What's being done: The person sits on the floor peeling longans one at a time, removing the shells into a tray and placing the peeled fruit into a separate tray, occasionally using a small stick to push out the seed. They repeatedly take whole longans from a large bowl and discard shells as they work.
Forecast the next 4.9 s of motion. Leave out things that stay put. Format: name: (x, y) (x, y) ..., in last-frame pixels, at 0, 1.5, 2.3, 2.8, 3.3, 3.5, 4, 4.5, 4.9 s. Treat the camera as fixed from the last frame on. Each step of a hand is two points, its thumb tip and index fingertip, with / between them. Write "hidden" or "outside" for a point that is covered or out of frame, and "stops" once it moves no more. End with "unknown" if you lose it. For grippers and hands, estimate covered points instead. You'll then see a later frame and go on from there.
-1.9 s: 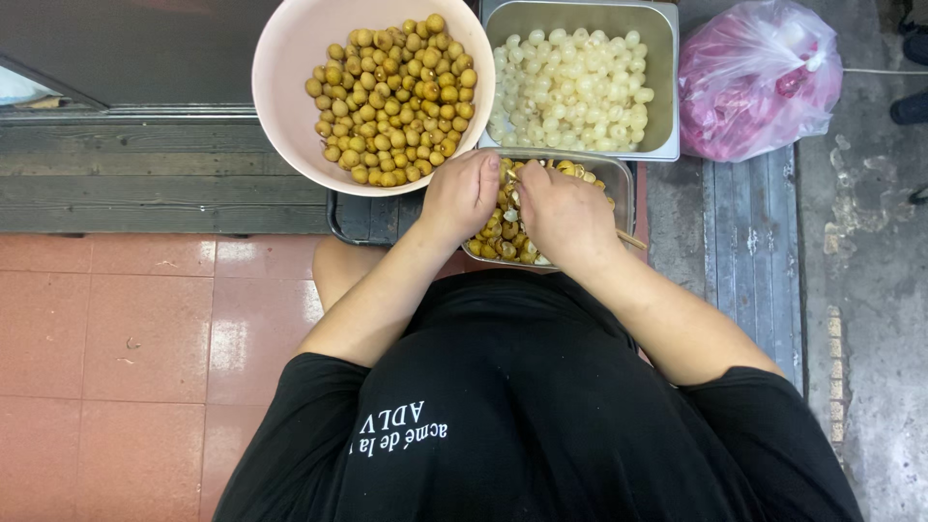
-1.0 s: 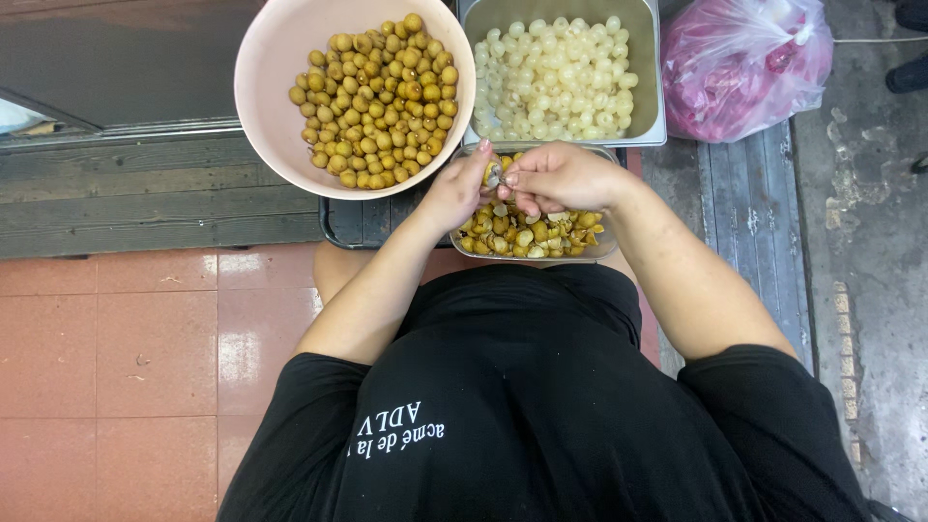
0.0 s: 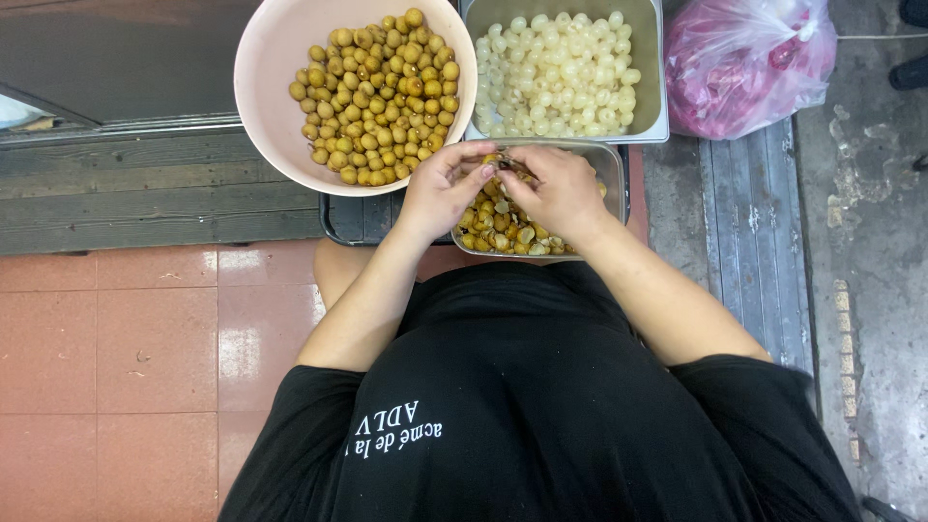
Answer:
thin pitting stick with metal tip: (519, 170) hidden (532, 134) (592, 161) (542, 173) (532, 165) (523, 164) (527, 165) (517, 183)
longan: (490, 162) (604, 84) hidden hidden hidden hidden hidden hidden hidden
longan: hidden hidden (476, 89) (500, 139) (508, 160) (506, 147) (507, 154) (508, 157) (504, 180)
left hand: (491, 169)/(495, 145) (501, 163)/(494, 137) (469, 79)/(488, 77) (485, 128)/(505, 135) (495, 162)/(514, 144) (492, 153)/(507, 128) (495, 152)/(508, 143) (501, 155)/(509, 138) (499, 152)/(497, 184)
right hand: (500, 175)/(507, 154) (597, 104)/(595, 70) (536, 147)/(521, 108) (527, 159)/(503, 127) (540, 180)/(541, 151) (536, 176)/(535, 166) (527, 172)/(528, 164) (524, 169)/(532, 160) (519, 186)/(518, 194)

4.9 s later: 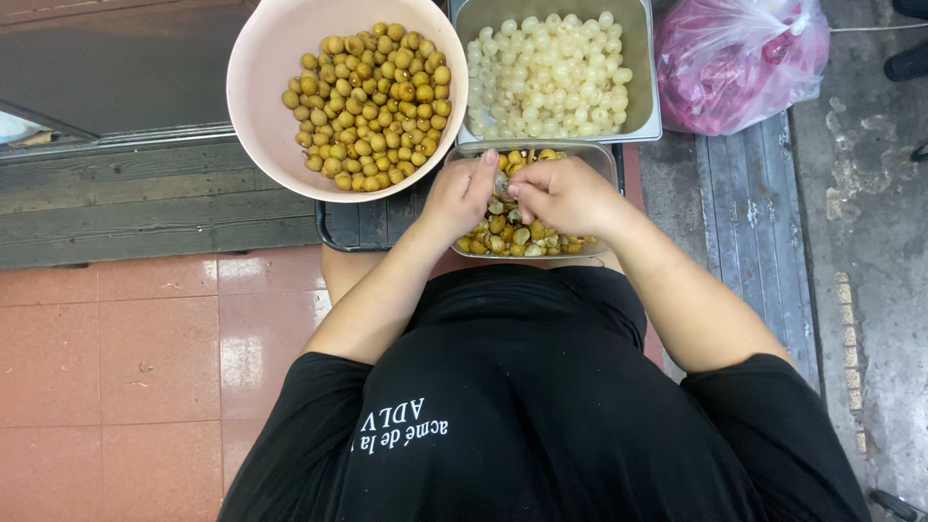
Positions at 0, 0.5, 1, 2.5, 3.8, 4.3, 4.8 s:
thin pitting stick with metal tip: (512, 186) (530, 182) (524, 160) hidden (578, 164) (540, 164) (562, 175)
longan: (499, 183) (498, 167) (501, 163) (611, 81) hidden hidden hidden
longan: hidden hidden hidden hidden hidden (466, 96) (499, 148)
left hand: (493, 155)/(492, 186) (492, 172)/(499, 153) (493, 169)/(501, 149) (533, 194)/(528, 162) (418, 62)/(438, 58) (457, 91)/(467, 79) (490, 156)/(507, 122)
right hand: (514, 188)/(513, 196) (527, 196)/(532, 172) (510, 164)/(516, 149) (614, 97)/(623, 57) (585, 174)/(566, 157) (542, 180)/(529, 149) (531, 174)/(506, 135)

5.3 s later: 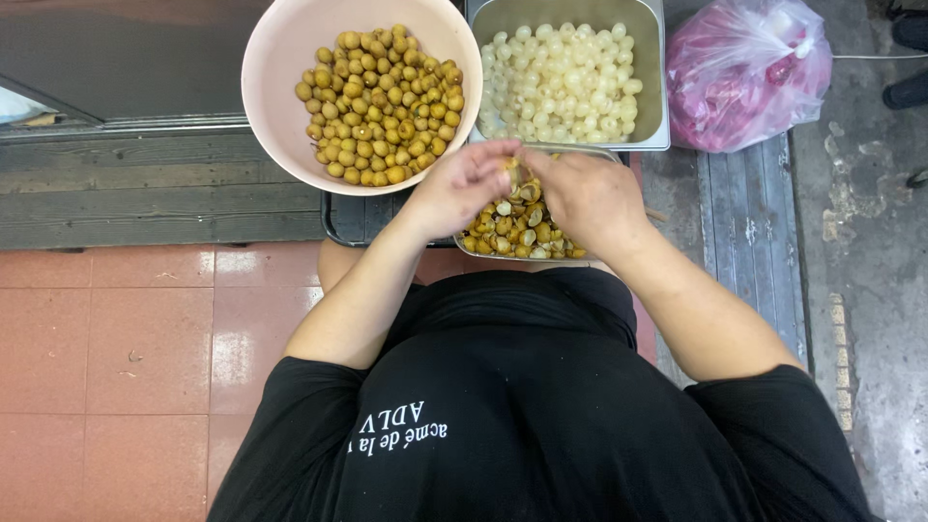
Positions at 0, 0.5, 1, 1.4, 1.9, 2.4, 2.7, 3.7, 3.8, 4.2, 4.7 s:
thin pitting stick with metal tip: (592, 194) (534, 184) (523, 178) (571, 223) (514, 204) (539, 192) (539, 183) hidden hidden hidden (581, 169)
longan: (510, 170) (506, 163) (501, 169) (495, 187) (499, 197) (505, 185) (504, 175) (510, 165) (522, 173) (662, 62) hidden
left hand: (509, 181)/(521, 148) (492, 171)/(506, 143) (493, 175)/(504, 151) (490, 158)/(486, 202) (494, 163)/(507, 204) (502, 192)/(505, 172) (498, 183)/(507, 158) (499, 174)/(501, 153) (512, 184)/(513, 164) (483, 170)/(482, 149) (424, 124)/(418, 106)
right hand: (546, 179)/(526, 156) (539, 198)/(537, 188) (528, 186)/(529, 179) (515, 208)/(518, 202) (518, 205)/(509, 224) (534, 203)/(537, 184) (523, 198)/(526, 156) (546, 192)/(538, 158) (544, 194)/(531, 160) (658, 89)/(668, 45) (577, 173)/(572, 152)

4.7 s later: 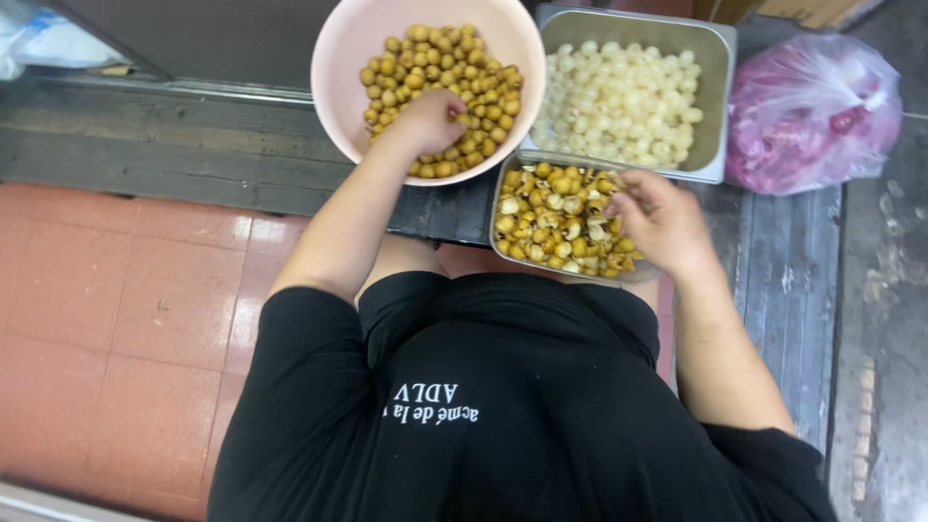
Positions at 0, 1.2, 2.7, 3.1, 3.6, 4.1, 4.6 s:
thin pitting stick with metal tip: (621, 194) hidden (543, 214) (548, 214) (569, 189) (578, 190) (586, 191)
longan: hidden (543, 184) (531, 205) (527, 200) (546, 183) (536, 177) (534, 179)
left hand: (470, 126)/(467, 107) (532, 192)/(548, 173) (534, 178)/(526, 198) (530, 177)/(535, 195) (535, 191)/(544, 180) (518, 171)/(522, 149) (518, 175)/(519, 158)
right hand: (616, 197)/(614, 176) (575, 200)/(569, 172) (544, 214)/(538, 228) (549, 217)/(540, 231) (553, 191)/(561, 185) (552, 197)/(554, 188) (549, 192)/(555, 174)

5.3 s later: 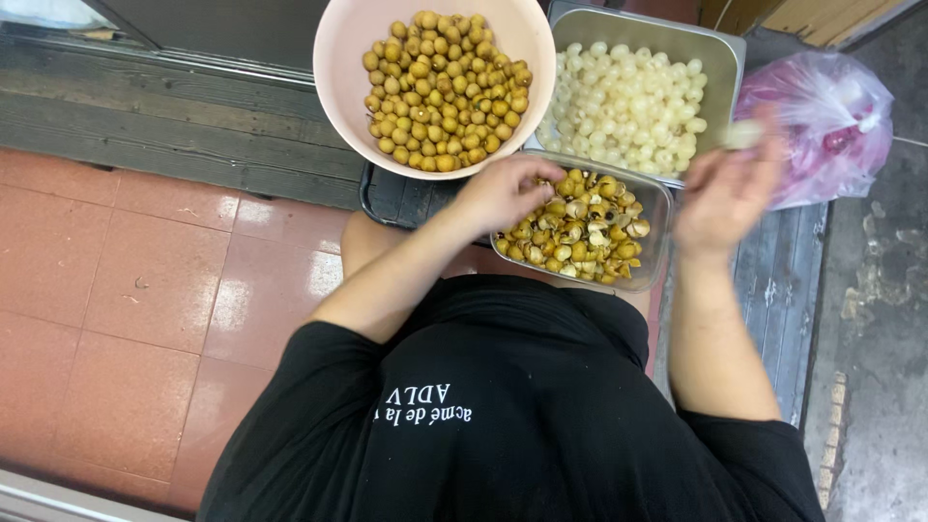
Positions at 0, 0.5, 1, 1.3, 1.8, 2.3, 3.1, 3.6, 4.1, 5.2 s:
thin pitting stick with metal tip: (639, 187) (670, 185) (591, 188) (588, 176) (584, 154) (564, 195) (605, 223) (613, 230) (552, 205) (578, 191)
longan: hidden hidden (527, 87) (545, 144) (555, 202) (548, 171) (537, 170) (541, 190) (528, 194) (553, 190)
left hand: (551, 183)/(559, 169) (522, 83)/(527, 50) (522, 94)/(537, 69) (530, 150)/(551, 126) (544, 197)/(563, 182) (533, 177)/(550, 153) (533, 172)/(540, 168) (544, 165)/(526, 194) (533, 167)/(536, 199) (548, 198)/(550, 176)
right hand: (741, 145)/(763, 104) (667, 194)/(670, 166) (587, 200)/(583, 173) (581, 182)/(570, 137) (591, 164)/(581, 142) (568, 207)/(568, 197) (551, 198)/(564, 195) (555, 205)/(563, 203) (555, 211)/(546, 222) (573, 204)/(570, 170)

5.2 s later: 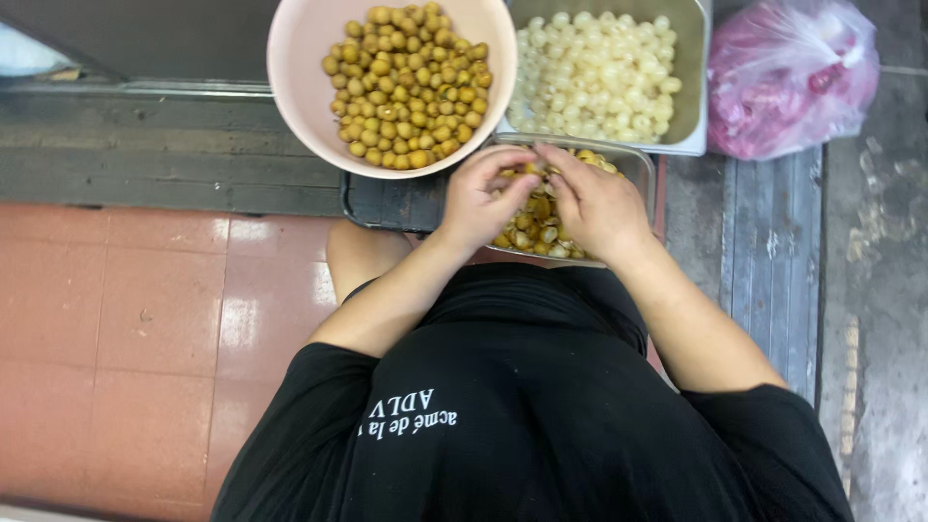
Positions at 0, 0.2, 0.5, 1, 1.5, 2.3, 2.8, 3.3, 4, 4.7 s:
thin pitting stick with metal tip: (557, 168) (562, 165) (582, 160) (611, 153) (595, 175) hidden hidden hidden hidden hidden
longan: (532, 171) (548, 160) (626, 111) hidden hidden hidden hidden hidden hidden hidden
left hand: (529, 180)/(528, 157) (544, 176)/(536, 161) (551, 177)/(547, 159) (408, 49)/(388, 43) (479, 124)/(503, 99) (389, 73)/(399, 58) (416, 81)/(412, 79) (380, 75)/(403, 45) (430, 67)/(442, 47) (369, 106)/(357, 105)
right hand: (554, 182)/(546, 149) (560, 172)/(554, 147) (632, 120)/(630, 90) (607, 164)/(610, 144) (538, 164)/(520, 117) (613, 182)/(618, 133) (596, 204)/(599, 156) (600, 238)/(618, 194) (549, 222)/(566, 175) (546, 247)/(542, 202)

